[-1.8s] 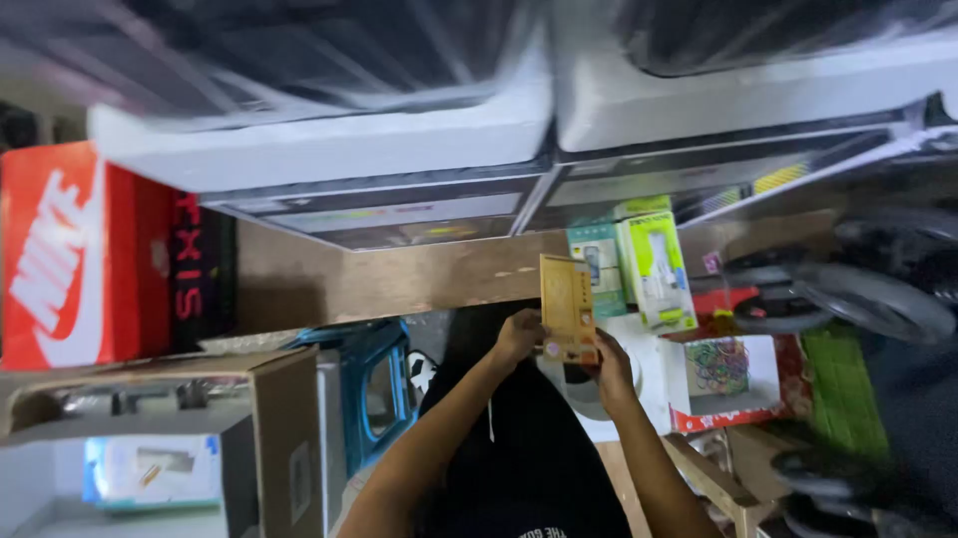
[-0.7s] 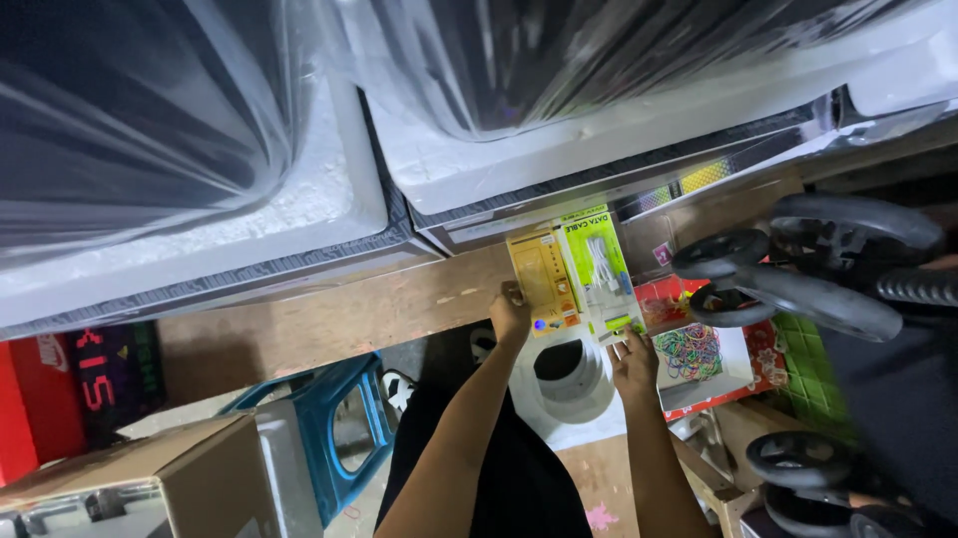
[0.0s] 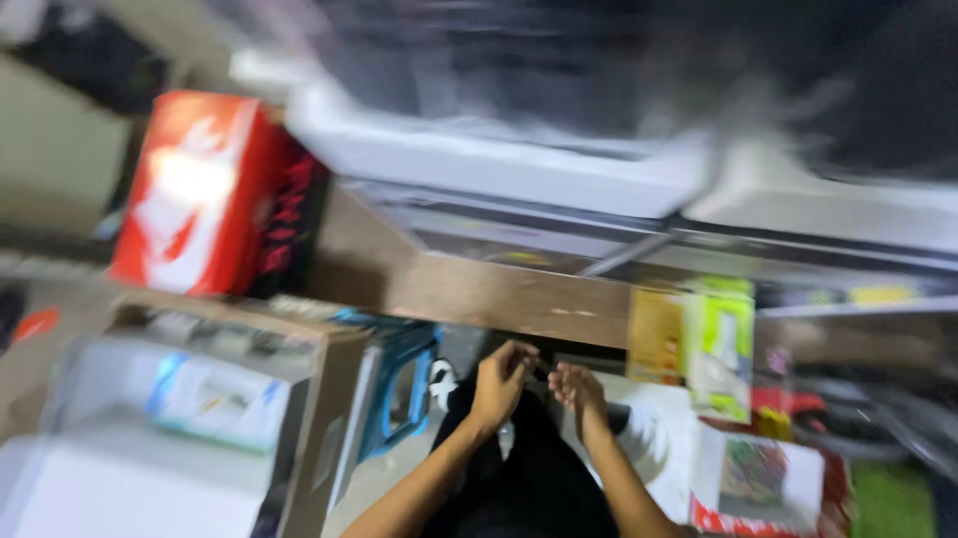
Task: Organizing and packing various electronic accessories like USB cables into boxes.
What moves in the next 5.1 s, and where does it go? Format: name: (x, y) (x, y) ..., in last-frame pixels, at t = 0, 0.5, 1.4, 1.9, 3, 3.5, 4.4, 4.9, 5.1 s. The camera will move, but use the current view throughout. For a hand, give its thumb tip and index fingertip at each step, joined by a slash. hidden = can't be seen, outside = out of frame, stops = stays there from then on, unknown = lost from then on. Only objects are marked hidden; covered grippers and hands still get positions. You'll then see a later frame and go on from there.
blue and white screen protector package: (219, 400) (219, 400) (28, 503) (430, 358) (635, 344) stops
blue and white screen protector package: hidden hidden (194, 425) (194, 425) (194, 425) (194, 425) (194, 425) (199, 449) (202, 452)
left hand: (527, 358)/(533, 354) (181, 416)/(175, 405) outside (380, 391)/(359, 383) (616, 386)/(615, 370) (605, 379)/(608, 372) (188, 416)/(178, 403) (190, 424)/(168, 417) (185, 427)/(157, 416)
right hand: (567, 367)/(564, 368) (317, 390)/(307, 392) (247, 460)/(240, 454) (449, 370)/(442, 359) (632, 393)/(645, 392) (625, 388)/(630, 379) (364, 376)/(356, 373) (223, 514)/(200, 491) (231, 513)/(224, 481)

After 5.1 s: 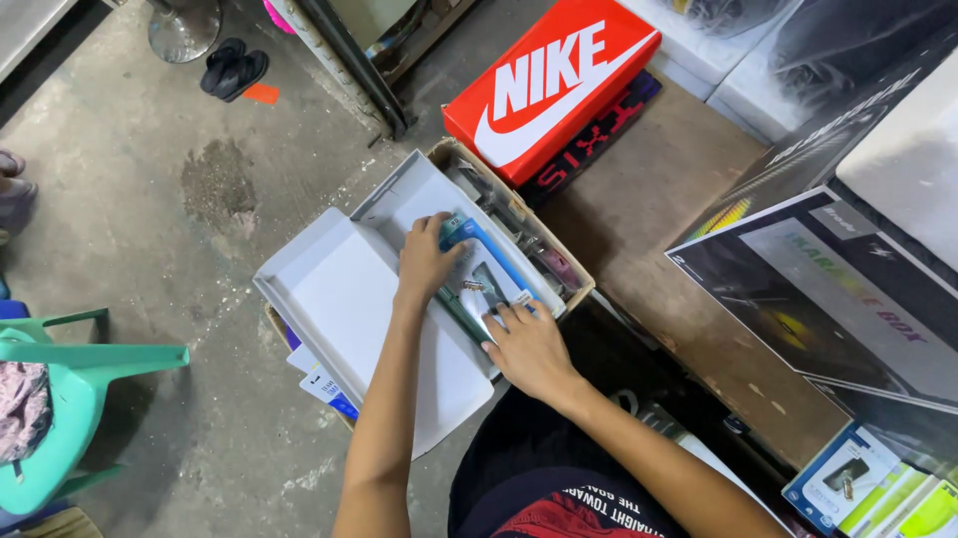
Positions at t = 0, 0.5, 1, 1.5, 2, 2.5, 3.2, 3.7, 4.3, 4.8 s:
blue and white screen protector package: (482, 278) (476, 293) (637, 290) (814, 433) (824, 474) (853, 456) (824, 461) stops
teal package with blue phone picture: hidden (472, 239) (472, 239) (472, 239) (472, 239) (472, 239) (472, 239) (472, 239) (454, 273) (453, 282)
left hand: (466, 244)/(447, 218) (455, 251)/(434, 238) (554, 294)/(549, 270) (745, 443)/(752, 427) (759, 470)/(781, 451) (794, 469)/(797, 439) (764, 439)/(777, 428) (501, 279)/(507, 272) (436, 248)/(418, 222) (434, 253)/(414, 248)
right hand: (484, 346)/(487, 315) (500, 338)/(492, 314) (647, 340)/(641, 302) (789, 469)/(788, 452) (775, 492)/(778, 486) (786, 485)/(793, 484) (762, 475)/(757, 469) (614, 325)/(610, 319) (463, 333)/(462, 301) (473, 336)/(461, 308)

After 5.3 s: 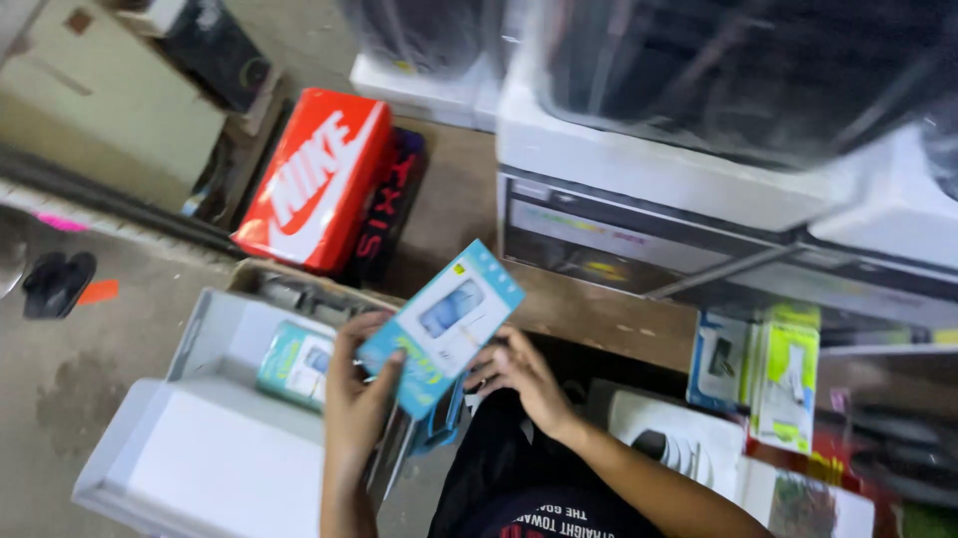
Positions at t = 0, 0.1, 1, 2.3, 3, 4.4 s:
teal package with blue phone picture: (442, 326) (518, 322) (716, 376) (738, 358) stops
teal package with blue phone picture: (304, 366) (304, 366) (304, 366) (304, 366) (312, 386) (599, 334)
left hand: (402, 353)/(383, 318) (483, 357)/(471, 326) (684, 406)/(685, 382) (638, 379)/(649, 369) (303, 367)/(277, 351) (534, 337)/(532, 325)
right hand: (495, 359)/(476, 342) (546, 346)/(538, 330) (707, 414)/(709, 412) (665, 392)/(670, 384) (361, 413)/(343, 408) (643, 337)/(659, 303)

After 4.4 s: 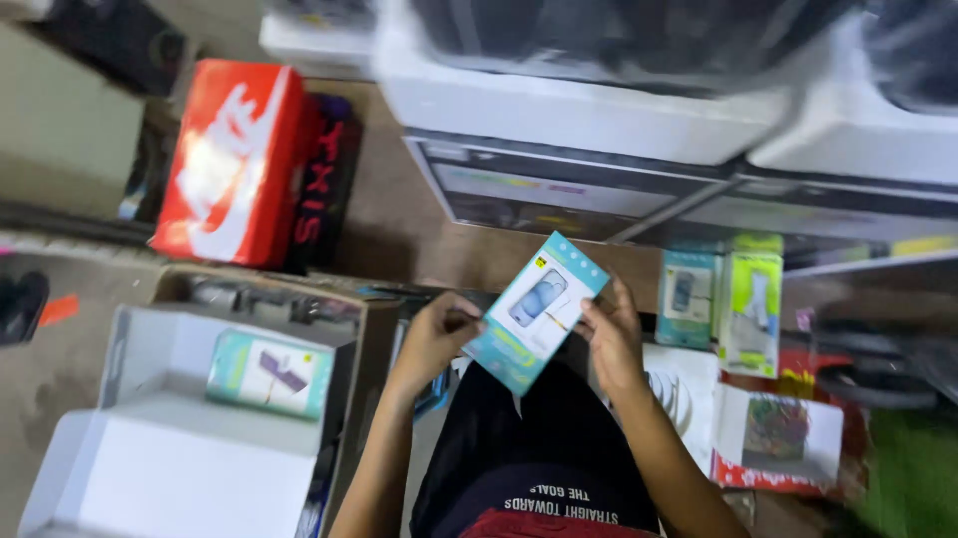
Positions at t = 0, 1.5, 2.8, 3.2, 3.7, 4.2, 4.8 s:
teal package with blue phone picture: (537, 311) (677, 292) (664, 310) stops
teal package with purple phone picture: (269, 375) (269, 375) (226, 421) (255, 405) (235, 417) (277, 376) (600, 320)
left hand: (477, 321)/(474, 308) (655, 321)/(645, 283) (221, 417)/(187, 408) (246, 396)/(203, 384) (214, 413)/(190, 416) (234, 407)/(174, 364) (574, 339)/(576, 338)
right hand: (586, 304)/(600, 267) (657, 351)/(662, 343) (288, 433)/(273, 431) (287, 461)/(263, 448) (283, 459)/(248, 447) (366, 368)/(357, 345) (624, 344)/(638, 330)

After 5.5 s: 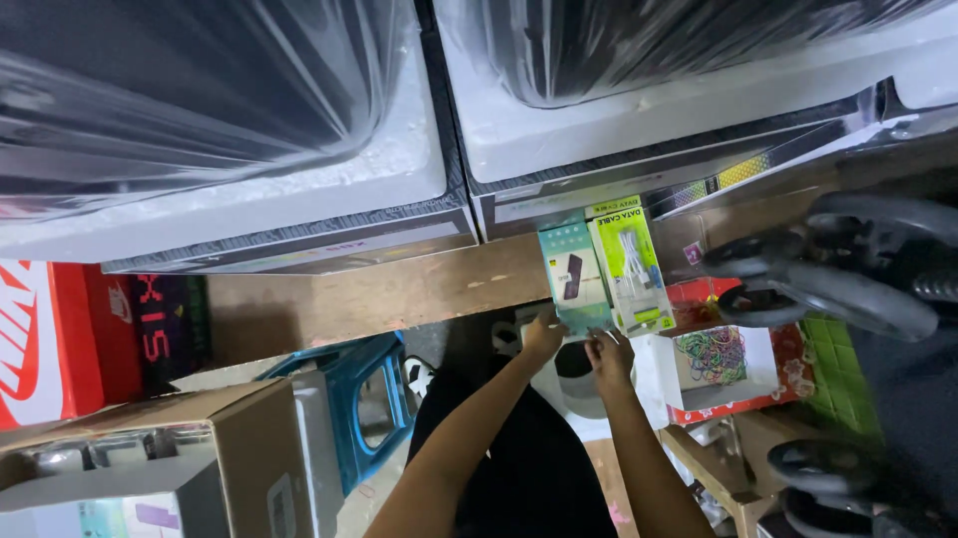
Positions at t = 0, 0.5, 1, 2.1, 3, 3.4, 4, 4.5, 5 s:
teal package with purple phone picture: (132, 517) (132, 517) (132, 517) outside outside (399, 379) (559, 322) (555, 283) (553, 284)
left hand: (569, 326)/(560, 305) (573, 309)/(561, 291) (478, 354)/(483, 342) outside outside (387, 443)/(362, 394) (544, 361)/(538, 341) (557, 336)/(534, 298) (547, 333)/(526, 301)
right hand: (598, 328)/(600, 325) (586, 325)/(599, 309) (569, 321)/(586, 310) outside outside/(172, 519) (415, 377)/(429, 333) (571, 363)/(578, 350) (576, 337)/(589, 325) (572, 326)/(577, 319)

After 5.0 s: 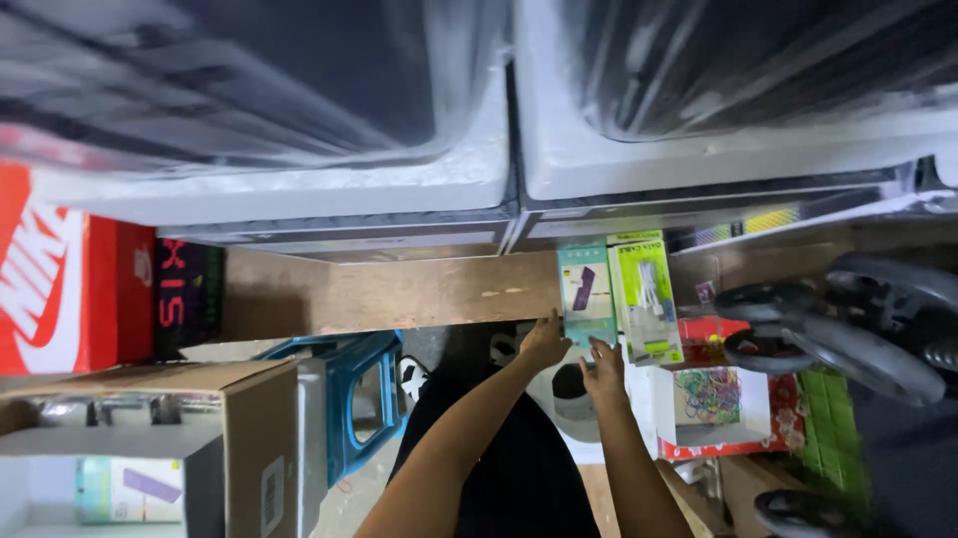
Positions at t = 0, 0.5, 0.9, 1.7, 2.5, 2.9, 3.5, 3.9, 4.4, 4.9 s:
teal package with purple phone picture: (130, 490) (130, 490) (130, 490) outside outside (412, 381) (582, 344) (589, 316) stops
left hand: (573, 341)/(555, 306) (429, 370)/(432, 352) (116, 511)/(110, 504) (167, 507)/(128, 520) outside (393, 422)/(401, 402) (561, 358)/(564, 347) (577, 345)/(576, 334) (574, 345)/(573, 335) (441, 392)/(445, 379)
right hand: (597, 338)/(601, 332) (526, 335)/(525, 328) (304, 407)/(295, 408) outside (199, 514)/(198, 448) (445, 379)/(440, 350) (591, 379)/(593, 373) (593, 363)/(616, 359) (585, 356)/(597, 346) (513, 357)/(513, 353)

